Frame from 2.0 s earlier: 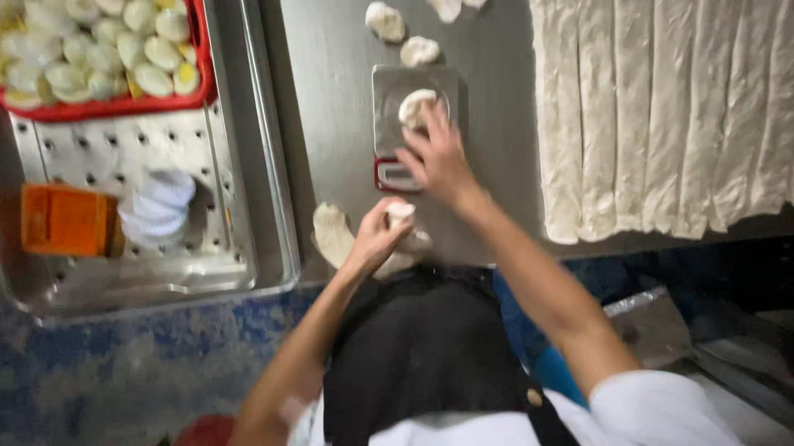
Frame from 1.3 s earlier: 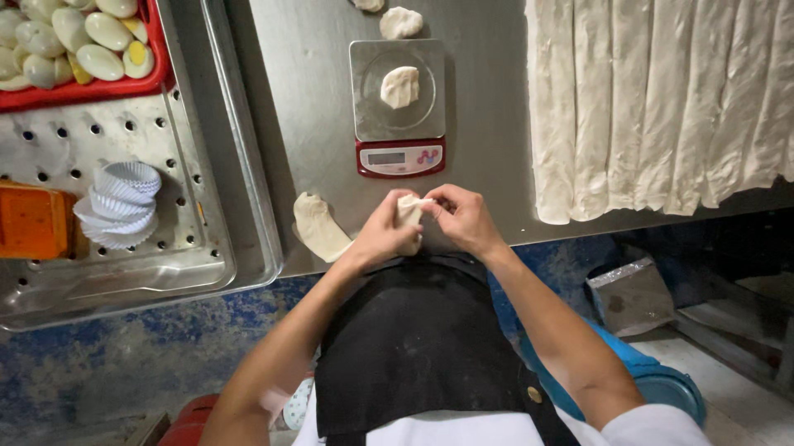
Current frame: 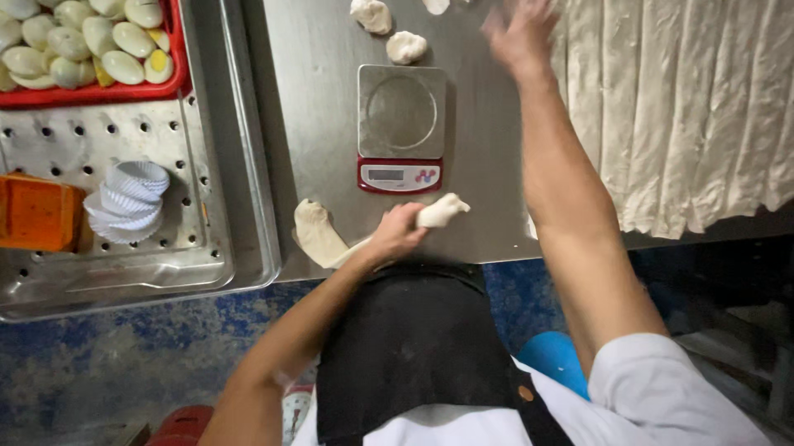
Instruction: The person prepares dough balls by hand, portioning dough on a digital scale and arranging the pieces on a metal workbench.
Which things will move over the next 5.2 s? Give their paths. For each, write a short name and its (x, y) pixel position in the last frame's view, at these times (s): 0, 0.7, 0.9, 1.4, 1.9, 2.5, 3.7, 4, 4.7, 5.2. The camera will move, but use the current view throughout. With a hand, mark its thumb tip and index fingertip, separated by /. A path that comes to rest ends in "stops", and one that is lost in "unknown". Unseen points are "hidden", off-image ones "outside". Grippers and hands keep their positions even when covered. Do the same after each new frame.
shorter dough strip: (360, 251) (353, 249) (358, 245) (340, 251) (338, 257) (363, 250) (341, 242) (361, 244) (346, 240) (350, 248)
dough piece: hidden hidden (442, 194) (387, 113) (423, 15) stops
dough piece: hidden hidden hidden hidden hidden hidden hidden (440, 194) (456, 138) (456, 138)
left hand: (427, 232)/(427, 214) (424, 231)/(410, 177) (433, 218)/(424, 194) (402, 224)/(394, 206) (393, 230)/(391, 226) (442, 263)/(440, 233) (399, 214)/(398, 203) (430, 234)/(419, 193) (412, 223)/(409, 197) (427, 244)/(429, 229)

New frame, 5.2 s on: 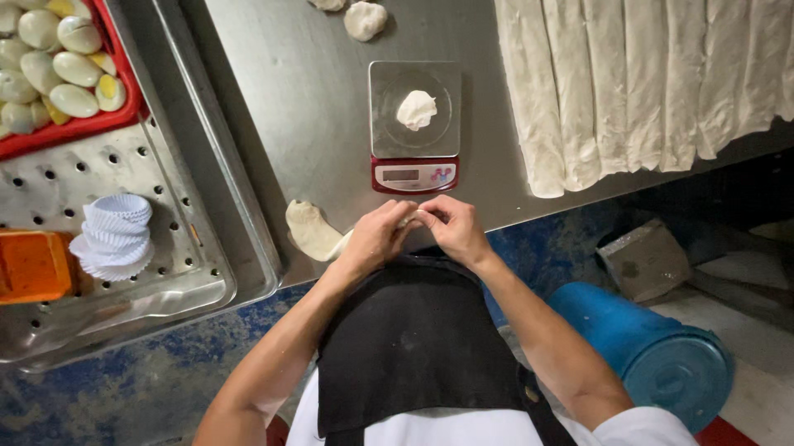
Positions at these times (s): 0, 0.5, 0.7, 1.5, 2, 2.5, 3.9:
dough piece: (416, 110) (409, 112) (421, 113) (408, 115) (415, 46) outside outside
dough piece: hidden hidden hidden hidden hidden (414, 185) (406, 119)
left hand: (414, 227)/(413, 211) (397, 225)/(393, 178) (393, 219)/(374, 169) (421, 249)/(425, 199) (391, 223)/(391, 211) (415, 224)/(389, 174) (401, 235)/(404, 223)
right hand: (420, 213)/(420, 212) (411, 144)/(425, 99) (405, 184)/(406, 160) (404, 134)/(412, 98) outside (402, 173)/(407, 180) (425, 200)/(425, 196)

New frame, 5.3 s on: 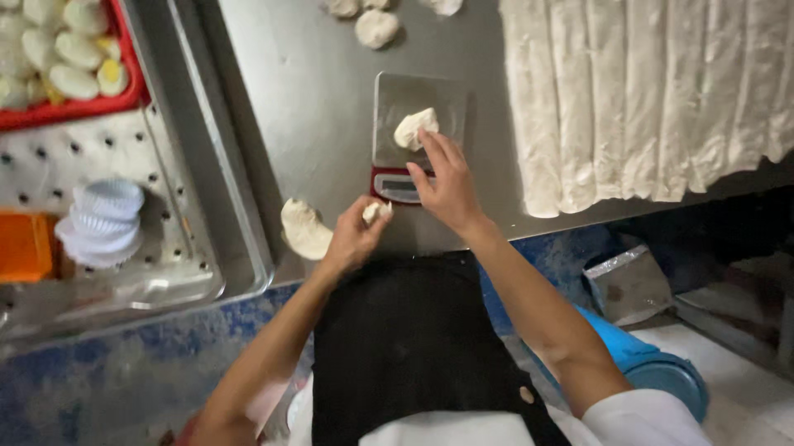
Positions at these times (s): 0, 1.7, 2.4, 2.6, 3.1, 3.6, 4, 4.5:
shorter dough strip: (321, 242) (312, 223) (325, 230) (328, 235) (333, 230) (335, 235) (331, 230) (313, 233)
dough piece: hidden hidden (373, 322) (415, 140) (434, 134) (434, 134) (425, 131) (334, 45)
left hand: (390, 214)/(385, 206) (342, 224)/(341, 217) (393, 224)/(396, 218) (394, 226)/(390, 213) (401, 229)/(400, 214) (409, 243)/(411, 222) (376, 244)/(371, 217) (348, 226)/(347, 218)
right hand: (407, 164)/(418, 126) (294, 77)/(308, 72) (383, 306)/(373, 286) (394, 227)/(415, 162) (412, 225)/(415, 221) (457, 159)/(459, 145) (402, 141)/(426, 89) (304, 105)/(317, 66)

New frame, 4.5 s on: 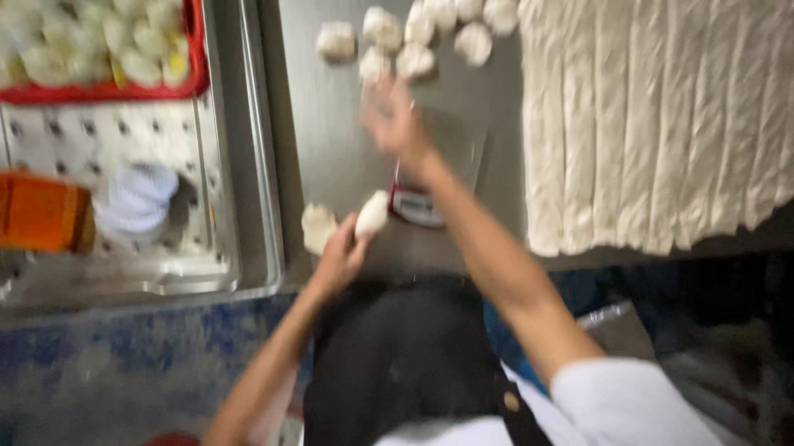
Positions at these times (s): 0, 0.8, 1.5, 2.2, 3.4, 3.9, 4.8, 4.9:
shorter dough strip: (340, 230) (366, 226) (371, 228) (371, 217) (381, 237) (382, 243) (410, 222) (417, 228)
dough piece: hidden (444, 262) (456, 145) (452, 144) (434, 143) (374, 187) (344, 83) (344, 83)
left hand: (373, 229)/(372, 222) (416, 240)/(412, 229) (417, 243)/(422, 230) (413, 212)/(418, 197) (393, 262)/(405, 228) (358, 206)/(359, 208) (399, 235)/(406, 229) (412, 240)/(421, 229)
right hand: (361, 110)/(377, 79) (451, 250)/(455, 221) (441, 235)/(439, 234) (448, 175)/(470, 144) (426, 137)/(453, 97) (360, 189)/(370, 136) (426, 225)/(425, 200) (419, 230)/(427, 201)

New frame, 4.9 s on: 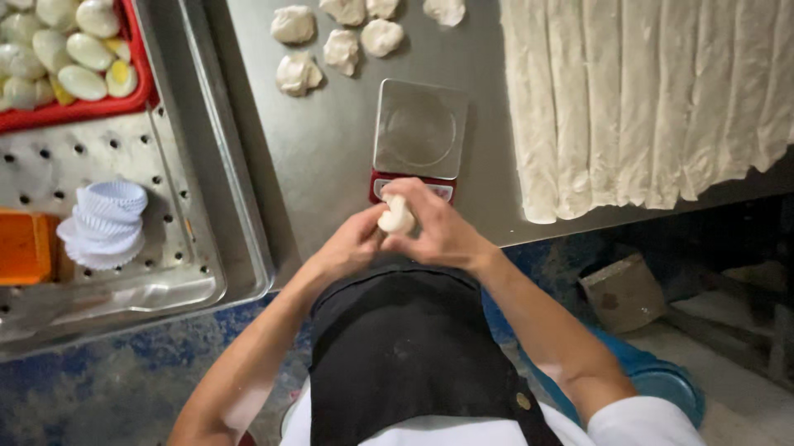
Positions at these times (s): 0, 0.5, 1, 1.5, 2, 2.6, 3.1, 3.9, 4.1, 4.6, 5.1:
shorter dough strip: (396, 217) (386, 196) (390, 205) (384, 209) (396, 228) (380, 219) (385, 229) (372, 231) (344, 213) (359, 223) (388, 197)
dough piece: hidden (421, 179) (395, 338) (427, 129) (427, 129) (415, 127) (420, 129) (402, 123) (390, 81) (299, 99) (299, 99)
dough piece: hidden hidden hidden hidden hidden hidden hidden hidden hidden (369, 211) (390, 279)
left hand: (394, 228)/(402, 215) (403, 206)/(399, 175) (398, 210)/(397, 200) (389, 223)/(374, 202) (400, 239)/(394, 223) (389, 227)/(377, 221) (398, 230)/(396, 246) (360, 249)/(353, 236) (347, 236)/(350, 231) (370, 234)/(367, 222) (398, 193)/(393, 194)
right hand: (394, 222)/(400, 190) (406, 175)/(406, 189) (393, 341)/(382, 327) (404, 208)/(401, 194) (402, 226)/(403, 225) (401, 179)/(425, 125) (398, 230)/(397, 224) (390, 120)/(389, 112) (392, 85)/(388, 86) (351, 223)/(361, 209) (401, 258)/(393, 251)

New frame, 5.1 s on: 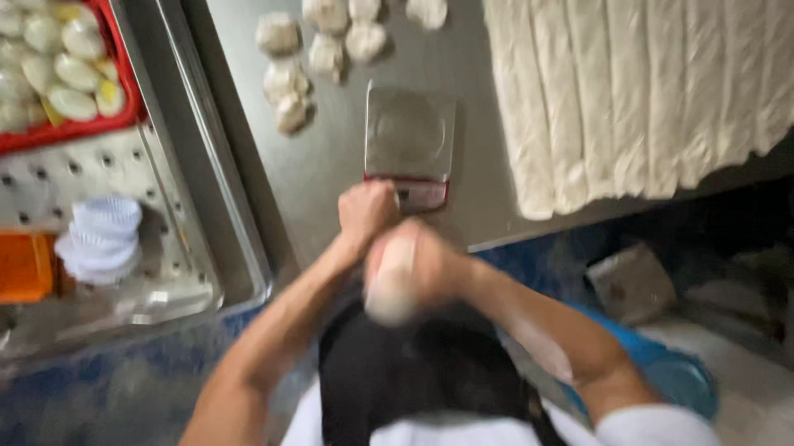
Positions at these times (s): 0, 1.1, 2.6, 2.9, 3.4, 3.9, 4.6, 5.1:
shorter dough strip: (387, 202) (386, 241) (367, 237) (371, 246) (352, 238) (364, 221) hidden hidden
long dough strip: (516, 111) (516, 111) (516, 111) (516, 111) (516, 111) (516, 111) (527, 76) (586, 42)
dough piece: (392, 282) (413, 146) (413, 146) (413, 146) (394, 113) (418, 35) hidden hidden
left hand: (397, 198)/(392, 199) (389, 241)/(383, 240) (381, 233)/(389, 241) (387, 242)/(388, 252) (365, 240)/(367, 235) (346, 202)/(361, 189) outside (428, 43)/(418, 33)
right hand: (402, 261)/(394, 255) (442, 185)/(442, 172) (400, 217)/(398, 209) (401, 247)/(398, 245) (376, 121)/(384, 108) (372, 205)/(371, 178) (473, 229)/(504, 212) (575, 212)/(568, 179)

